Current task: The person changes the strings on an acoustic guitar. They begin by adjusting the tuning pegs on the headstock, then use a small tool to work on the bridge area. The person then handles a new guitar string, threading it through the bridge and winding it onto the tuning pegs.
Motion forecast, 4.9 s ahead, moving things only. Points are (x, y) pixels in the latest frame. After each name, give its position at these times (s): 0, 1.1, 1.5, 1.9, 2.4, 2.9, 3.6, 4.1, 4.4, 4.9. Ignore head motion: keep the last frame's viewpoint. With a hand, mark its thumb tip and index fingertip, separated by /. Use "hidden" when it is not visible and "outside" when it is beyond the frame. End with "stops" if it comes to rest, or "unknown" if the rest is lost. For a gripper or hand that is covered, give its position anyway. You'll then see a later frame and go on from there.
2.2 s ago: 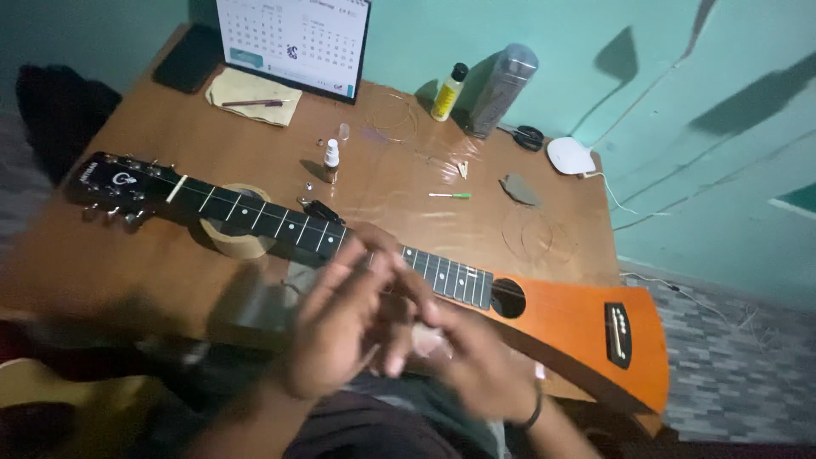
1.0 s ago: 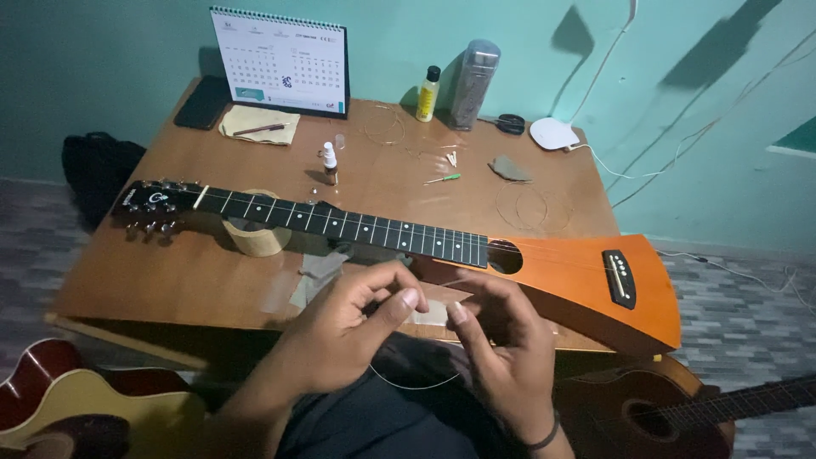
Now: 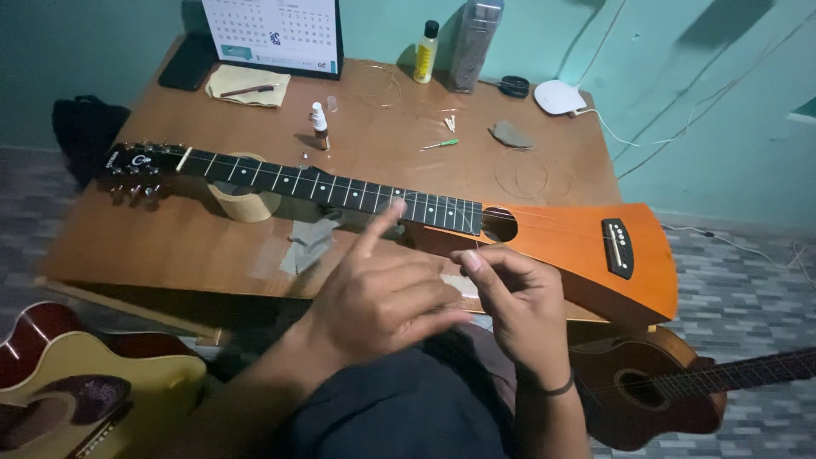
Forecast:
guitar string with blue tag: (469, 293) (437, 270) (474, 269) (451, 272) (452, 285) (455, 292) (477, 270) (470, 277) (469, 282) (478, 286)
left hand: (467, 309)/(454, 303) (418, 237)/(408, 263) (436, 265)/(435, 276) (439, 277)/(423, 264) (437, 271)/(433, 262) (436, 277)/(427, 264) (393, 255)/(382, 262) (404, 273)/(414, 262) (433, 294)/(439, 278) (443, 314)/(461, 305)
right hand: (467, 260)/(456, 262) (456, 322)/(464, 301) (479, 260)/(481, 244) (468, 267)/(463, 263) (457, 274)/(450, 277) (464, 272)/(460, 277) (507, 260)/(503, 254) (501, 252)/(497, 250) (502, 258)/(499, 257) (511, 245)/(510, 242)

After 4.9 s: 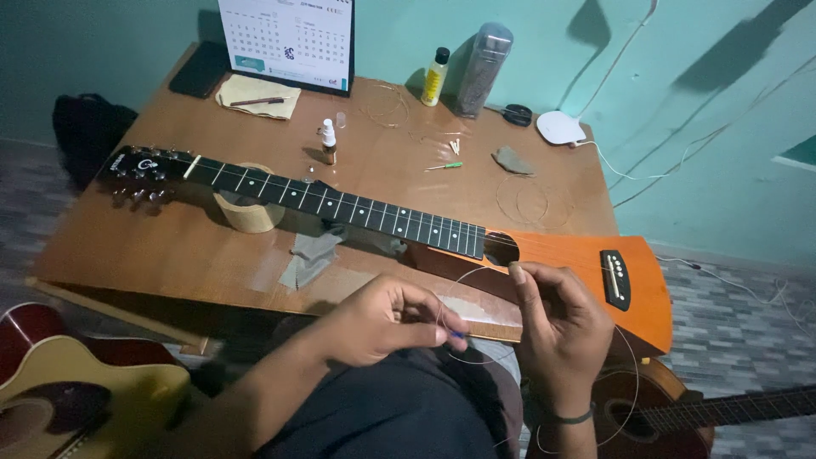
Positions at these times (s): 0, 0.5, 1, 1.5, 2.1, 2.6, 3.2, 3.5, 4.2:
guitar string with blue tag: (485, 312) (480, 313) (472, 317) (451, 304) (452, 302) (432, 277) (447, 279) (447, 276) (439, 294)
left hand: (449, 339)/(466, 331) (412, 307)/(413, 331) (421, 320)/(435, 298) (393, 260)/(420, 272) (440, 266)/(438, 277) (396, 232)/(402, 235) (379, 221)/(379, 233) (402, 235)/(414, 243) (405, 243)/(408, 263)
right hand: (519, 273)/(517, 269) (522, 283)/(522, 277) (518, 287)/(518, 285) (481, 289)/(483, 292) (462, 294)/(471, 258) (551, 326)/(494, 360) (570, 324)/(564, 331) (512, 306)/(506, 309) (473, 304)/(469, 308)

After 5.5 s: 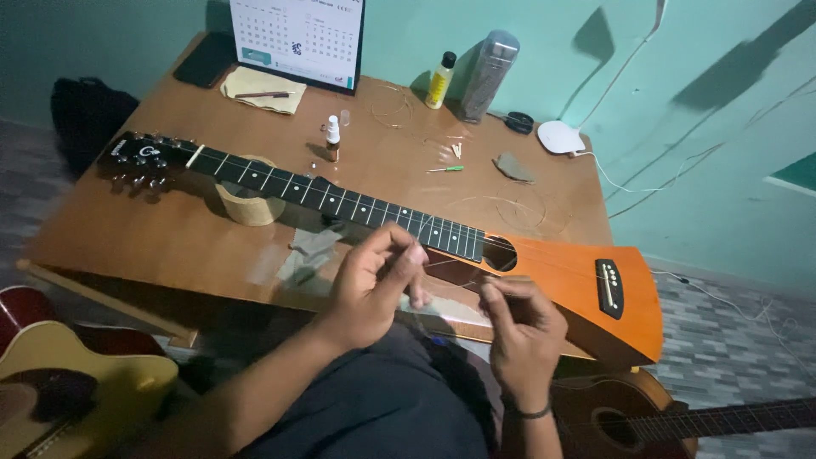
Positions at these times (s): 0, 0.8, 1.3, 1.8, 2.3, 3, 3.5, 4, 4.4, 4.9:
guitar string with blue tag: (453, 280) (445, 291) (444, 296) (428, 309) (459, 293) (454, 302) (443, 306) (448, 301) (443, 276) (444, 291)
left hand: (418, 252)/(420, 267) (420, 259)/(422, 281) (421, 251)/(432, 277) (416, 261)/(416, 288) (402, 242)/(401, 272) (431, 261)/(434, 283) (425, 258)/(424, 278) (399, 240)/(403, 268) (398, 243)/(408, 265) (385, 240)/(397, 265)
right hand: (485, 289)/(484, 286) (462, 302)/(461, 300) (460, 307)/(455, 300) (492, 339)/(478, 286) (524, 321)/(525, 337) (462, 313)/(468, 317) (544, 320)/(507, 270) (489, 328)/(491, 332) (464, 312)/(468, 310) (477, 314)/(482, 322)

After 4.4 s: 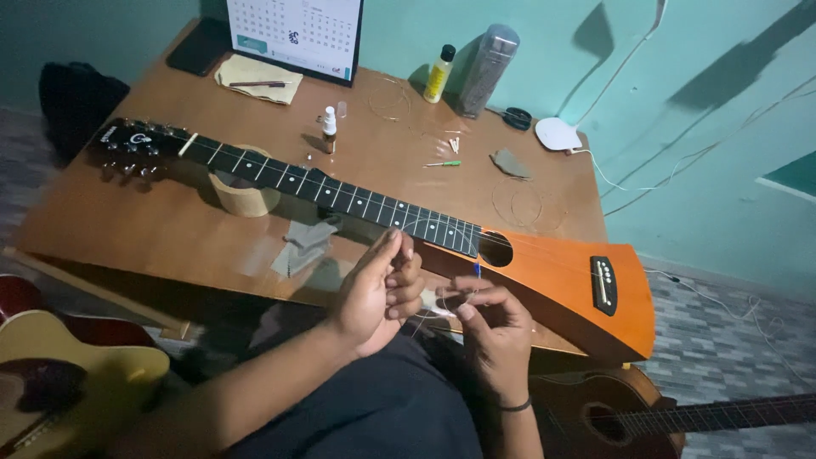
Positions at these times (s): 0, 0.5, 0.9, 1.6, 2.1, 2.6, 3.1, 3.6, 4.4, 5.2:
guitar string with blue tag: (440, 270) (441, 284) (453, 269) (443, 299) (431, 288) (424, 290) (425, 286) (436, 288) (436, 296) (443, 299)
left hand: (396, 236)/(405, 258) (382, 233)/(395, 258) (411, 249)/(422, 276) (419, 257)/(438, 289) (406, 237)/(415, 274) (405, 238)/(418, 274) (406, 233)/(418, 270) (410, 233)/(423, 270) (407, 230)/(420, 265) (429, 273)/(445, 270)
right hand: (461, 307)/(465, 304) (474, 308)/(479, 317) (459, 293)/(467, 292) (565, 314)/(513, 276) (480, 317)/(485, 297) (455, 310)/(446, 306) (486, 295)/(491, 292) (498, 302)/(509, 286) (493, 340)/(490, 310) (466, 308)/(490, 296)

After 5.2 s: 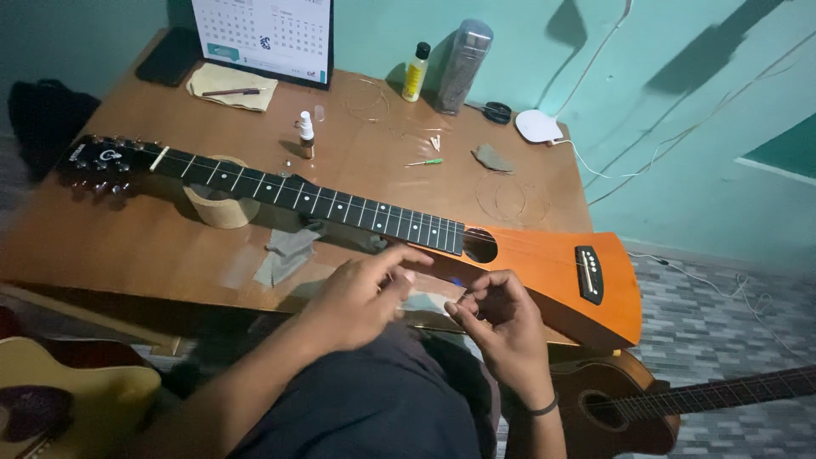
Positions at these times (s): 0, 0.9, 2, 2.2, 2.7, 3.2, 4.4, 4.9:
guitar string with blue tag: (427, 300) (425, 307) (429, 317) (420, 313) (416, 321) (417, 315) (414, 309) (408, 308)
left hand: (410, 274)/(427, 270) (436, 285)/(432, 291) (434, 304)/(426, 304) (434, 295)/(424, 303) (428, 278)/(426, 294) (421, 268)/(421, 290) (427, 293)/(428, 284) (429, 278)/(429, 275)
right hand: (451, 306)/(474, 294) (443, 305)/(440, 300) (458, 302)/(468, 290) (457, 306)/(461, 292) (454, 311)/(447, 304) (458, 310)/(452, 320) (441, 311)/(444, 282) (444, 305)/(447, 309)

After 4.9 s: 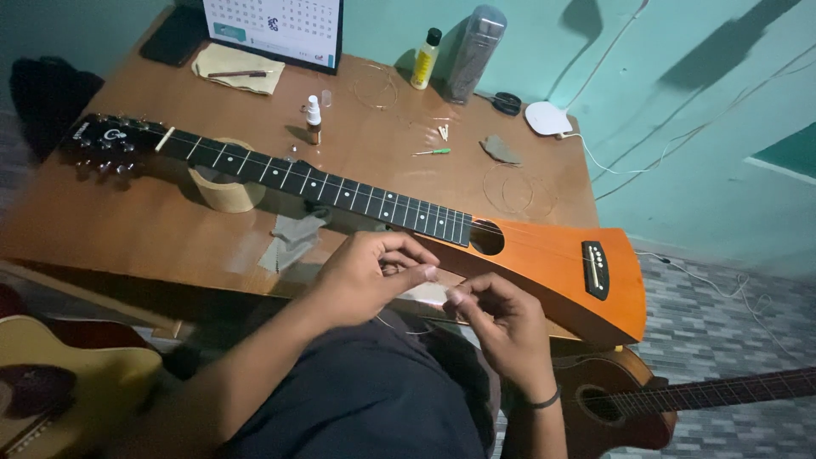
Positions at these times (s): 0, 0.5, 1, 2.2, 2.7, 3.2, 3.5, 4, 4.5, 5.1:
guitar string with blue tag: (414, 300) (416, 297) (418, 293) (416, 299) (416, 296) (424, 292) (430, 290) stops
left hand: (438, 271)/(437, 267) (429, 265)/(430, 259) (428, 260)/(427, 254) (431, 296)/(419, 305) (424, 282)/(443, 282) (427, 279)/(422, 296) (430, 272)/(423, 288) (434, 272)/(420, 285) (430, 272)/(416, 282) (418, 282)/(417, 282)
right hand: (451, 298)/(453, 302) (466, 291)/(459, 298) (467, 289)/(461, 299) (463, 280)/(451, 291) (457, 293)/(436, 295) (439, 293)/(444, 287) (456, 282)/(458, 282) (445, 291)/(441, 277) (441, 294)/(443, 288) (449, 285)/(448, 284)

